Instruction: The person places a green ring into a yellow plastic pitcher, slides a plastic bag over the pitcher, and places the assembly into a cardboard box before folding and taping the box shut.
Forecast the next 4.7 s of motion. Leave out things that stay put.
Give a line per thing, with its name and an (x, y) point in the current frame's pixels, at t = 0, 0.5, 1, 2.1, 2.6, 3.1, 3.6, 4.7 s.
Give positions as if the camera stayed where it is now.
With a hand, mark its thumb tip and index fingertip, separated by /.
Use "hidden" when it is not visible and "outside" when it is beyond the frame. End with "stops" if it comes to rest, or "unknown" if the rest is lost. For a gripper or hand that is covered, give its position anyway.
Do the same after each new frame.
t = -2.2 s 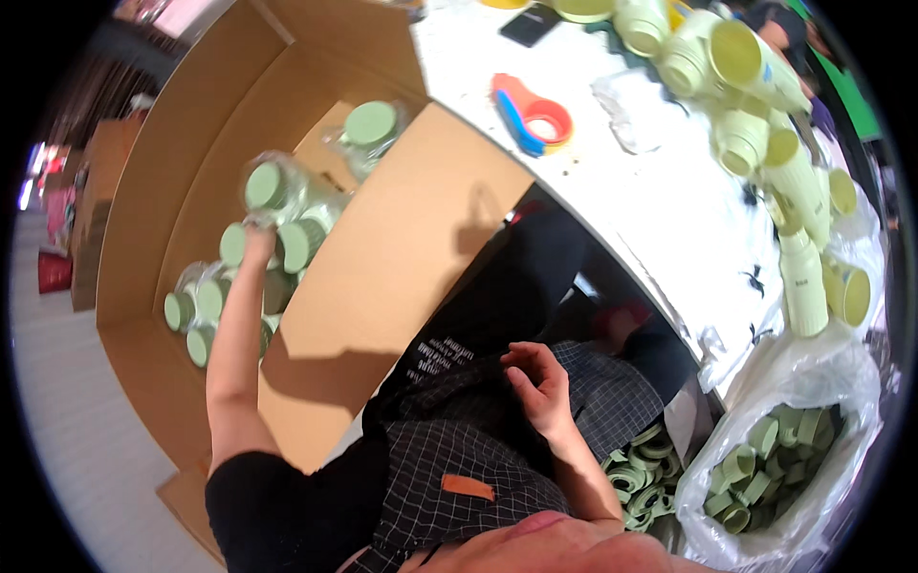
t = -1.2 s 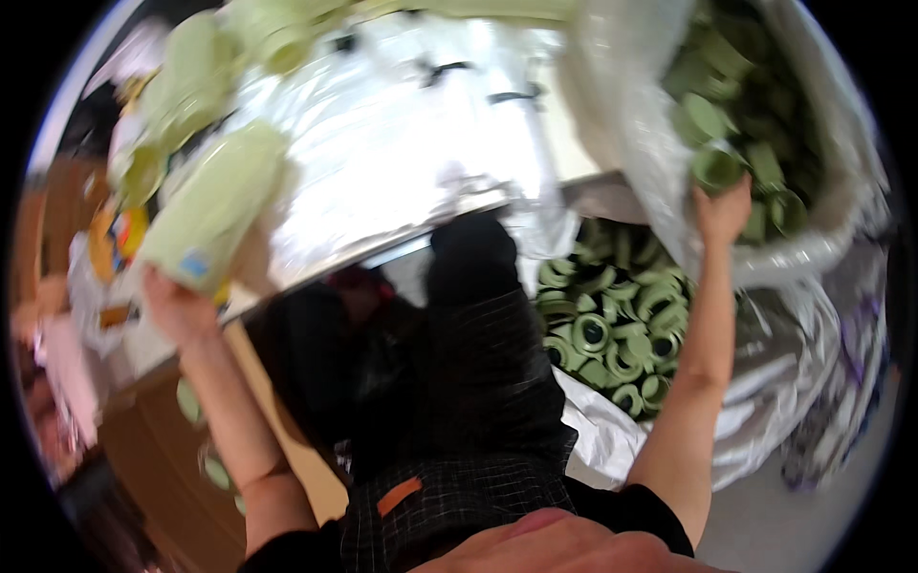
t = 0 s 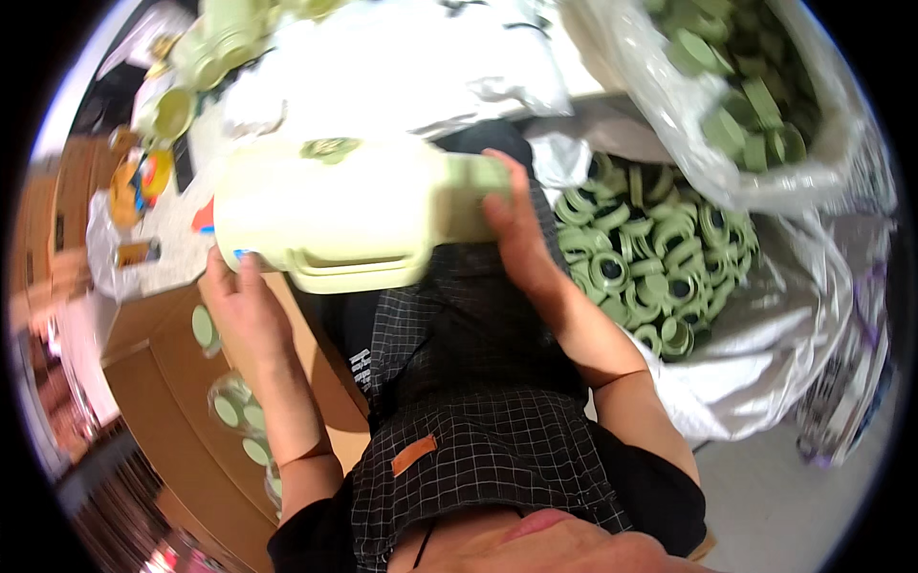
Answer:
yellow plastic pitcher: (333, 209) (438, 195) (403, 220) (419, 299) (441, 282) (462, 271) (427, 247) (462, 238)
green cup-shaped cap: (473, 198) (438, 312) (431, 333) hidden hidden hidden (358, 292) (395, 295)
green base ring: hidden hidden (632, 190) (491, 212) (509, 218) (538, 222) (509, 218) (514, 202)
clear plastic bag: hidden hidden hidden hidden hidden hidden (421, 114) (482, 140)
left hand: (236, 261)/(229, 234) (390, 246)/(347, 193) (339, 254)/(330, 241) (446, 319)/(420, 278) (443, 313)/(424, 275) (463, 310)/(448, 278) (428, 126)/(421, 116) (402, 124)/(415, 126)
right hand: (490, 196)/(480, 156) (597, 210)/(614, 203) (616, 196)/(636, 194) (495, 243)/(489, 196) (560, 97)/(497, 32) (561, 173)/(483, 125) (498, 207)/(462, 165) (557, 119)/(561, 113)

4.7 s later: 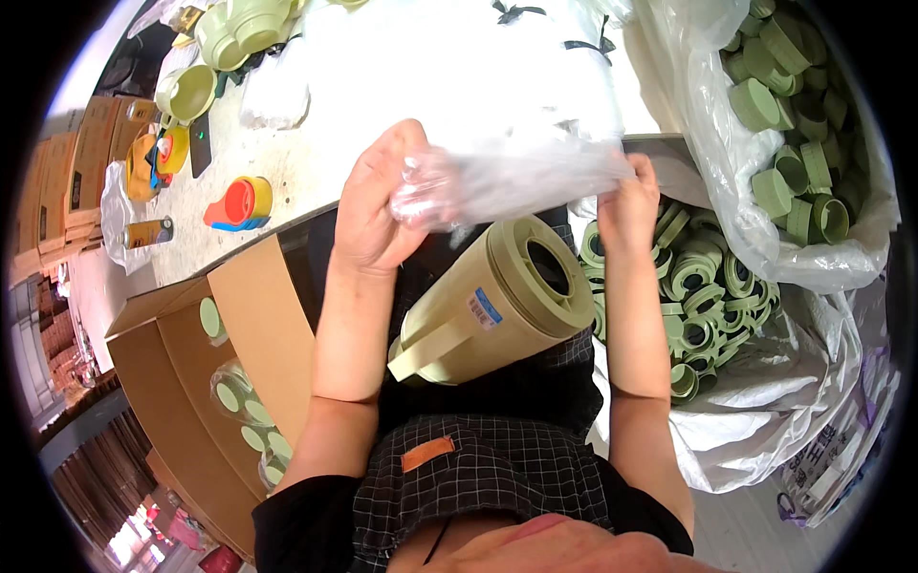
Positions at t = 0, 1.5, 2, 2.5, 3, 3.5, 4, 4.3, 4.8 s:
yellow plastic pitcher: (480, 308) (238, 348) (209, 347) stops
green cup-shaped cap: (403, 361) (216, 357) (193, 342) stops
clear plastic bag: (516, 179) (248, 354) (216, 354) stops
yellow plastic pitcher: outside outside outside (486, 260) (480, 248) (479, 341) (548, 294) (505, 288) (471, 282)
green cup-shaped cap: hidden hidden hidden hidden (742, 178) (579, 279) (510, 319) (471, 340) (416, 368)
green base ring: hidden hidden hidden hidden hidden hidden (605, 242) (593, 245) (570, 263)
left hand: (427, 166)/(442, 169) (239, 354)/(247, 349) (235, 304)/(216, 292) (360, 237)/(380, 222) (355, 272)/(380, 259) (304, 349)/(292, 299) (480, 328)/(457, 245) (444, 371)/(413, 287) (387, 322)/(388, 289)
right hand: (601, 158)/(606, 152) (424, 236)/(418, 204) outside (678, 208)/(694, 168) (714, 180)/(754, 164) (592, 248)/(571, 212) (605, 246)/(624, 244) (596, 248)/(610, 257) (603, 246)/(610, 233)

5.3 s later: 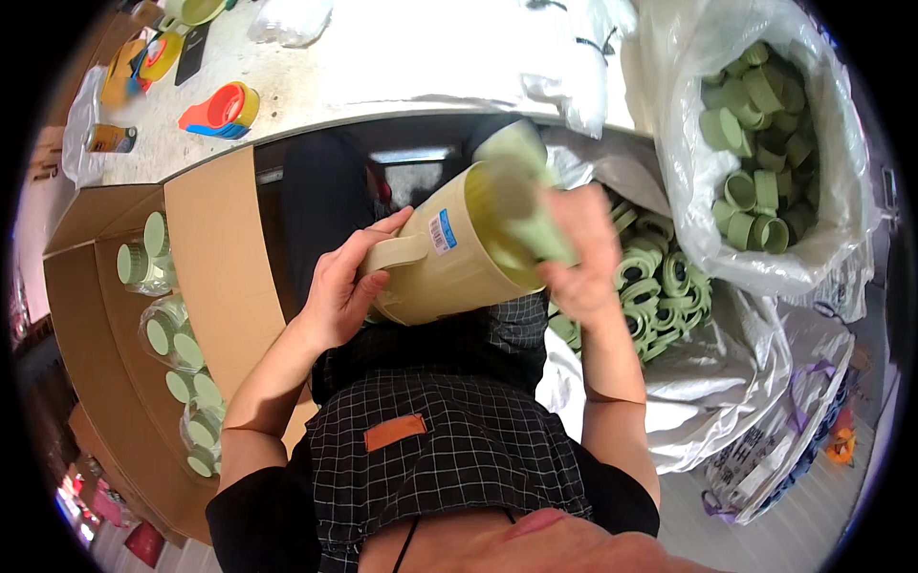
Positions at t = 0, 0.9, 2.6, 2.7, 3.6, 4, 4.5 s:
yellow plastic pitcher: (452, 251) (453, 275) (454, 223) (454, 223) (454, 223) (454, 223) (388, 215)
green base ring: (528, 201) (543, 263) (523, 177) (523, 177) (523, 177) (523, 177) (391, 163)
clear plastic bag: hidden hidden (555, 111) (552, 107) (571, 112) (512, 119) (403, 185)
left hand: (389, 269)/(401, 237) (426, 321)/(436, 280) (486, 82)/(488, 78) (497, 90)/(491, 70) (547, 76)/(529, 93) (445, 100)/(434, 98) (342, 279)/(302, 244)
right hand: (543, 260)/(546, 190) (530, 139)/(487, 176) (624, 139)/(624, 147) (623, 135)/(623, 143) (597, 112)/(608, 122) (584, 140)/(582, 133) (419, 269)/(434, 214)

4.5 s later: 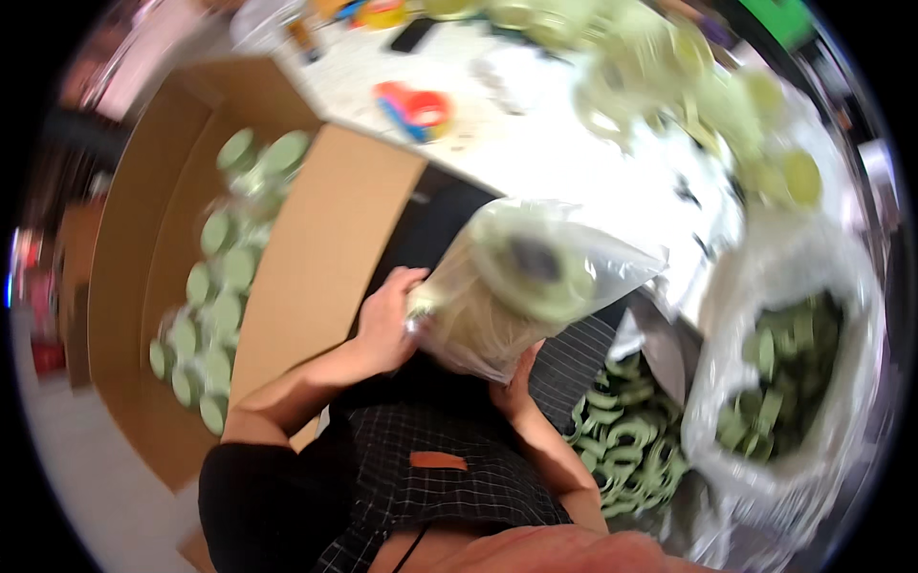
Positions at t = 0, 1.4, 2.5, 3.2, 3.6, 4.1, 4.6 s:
yellow plastic pitcher: hidden (443, 240) (581, 307) (587, 333) (490, 289) (547, 350) (534, 360)
green cup-shaped cap: hidden hidden (668, 357) hidden hidden (500, 360) (486, 355)
green base ring: hidden hidden hidden hidden (561, 422) (600, 334) (602, 364)
left hand: (434, 320)/(426, 272) (287, 228)/(273, 195) (494, 239)/(507, 242) (562, 370)/(608, 300) (453, 292)/(466, 263) (524, 331)/(535, 301) (517, 342)/(526, 312)
right hand: (491, 349)/(525, 314) (507, 260)/(472, 252) (644, 387)/(690, 352) (578, 409)/(582, 419) (564, 424)/(557, 431) (575, 390)/(608, 335) (583, 411)/(601, 364)

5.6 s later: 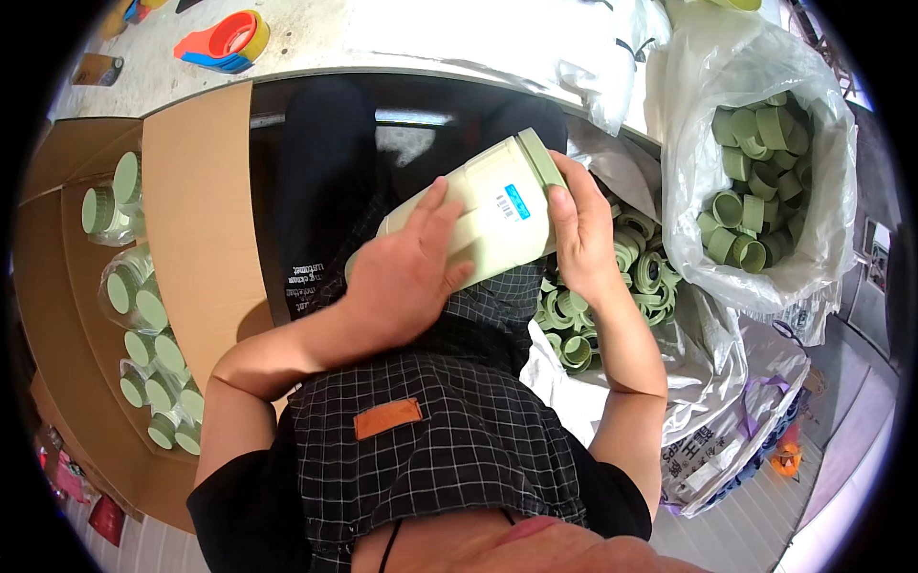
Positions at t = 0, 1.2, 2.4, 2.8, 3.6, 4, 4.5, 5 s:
yellow plastic pitcher: (466, 222) (493, 182) (120, 235) (126, 340) hidden hidden hidden hidden
green cup-shaped cap: (359, 268) (414, 220) (211, 305) (107, 336) hidden hidden hidden hidden
clear plastic bag: hidden (554, 89) (132, 250) (132, 339) hidden hidden hidden hidden
yellow plastic pitcher: hidden hidden hidden hidden hidden hidden (396, 125) (347, 179)
green cup-shaped cap: hidden hidden hidden hidden (741, 198) (709, 208) (691, 179) (383, 204)
left hand: (451, 254)/(447, 195) (556, 55)/(552, 75) (162, 315)/(140, 299) (128, 369)/(135, 366) unknown
right hand: (551, 195)/(550, 158) (560, 89)/(562, 82) (262, 335)/(197, 258) (343, 274)/(319, 236) (709, 177)/(727, 183) (701, 193)/(709, 205) (699, 183)/(703, 181) (394, 225)/(362, 121)

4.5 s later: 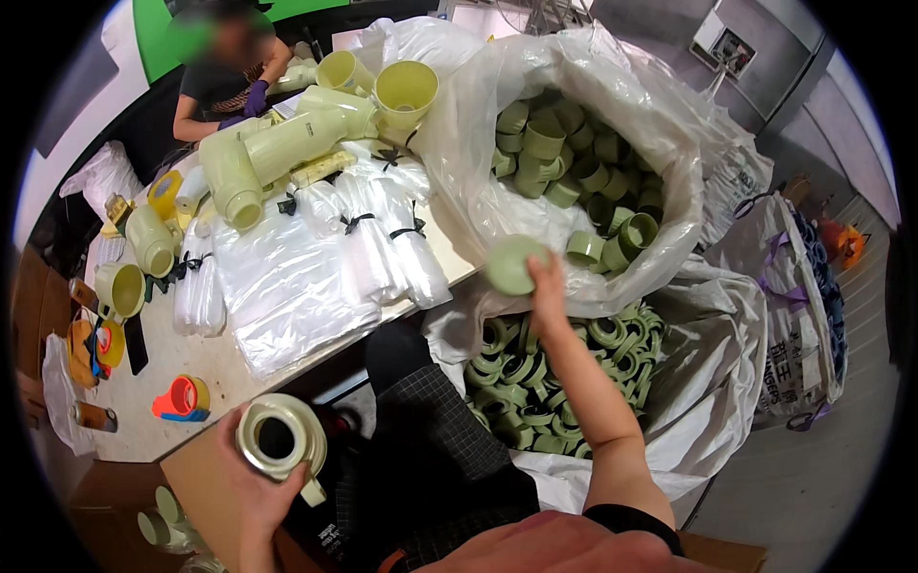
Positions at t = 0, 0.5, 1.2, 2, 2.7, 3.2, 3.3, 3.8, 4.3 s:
yellow plastic pitcher: (281, 437) (282, 475) (287, 439) (350, 440) (367, 417) (372, 459) (372, 465) (375, 474) (364, 449)
green cup-shaped cap: (516, 265) (276, 485) (393, 402) (368, 513) (390, 476) (346, 517) (347, 526) hidden hidden
green base ring: hidden hidden hidden hidden (501, 362) (399, 405) (401, 413) (401, 426) (385, 392)
left hand: (298, 465)/(230, 410) (251, 464)/(228, 436) (226, 463)/(226, 453) (291, 452)/(286, 435) (318, 452)/(308, 434) (349, 468)/(343, 443) (350, 473)/(342, 448) (355, 484)/(327, 454) (358, 486)/(347, 459)
right hand: (522, 261)/(532, 249) (319, 486)/(256, 451) (408, 383)/(380, 362) (502, 364)/(512, 344) (516, 352)/(514, 349) (432, 450)/(399, 408) (431, 457)/(400, 414) (408, 453)/(391, 411) (387, 403)/(379, 375)

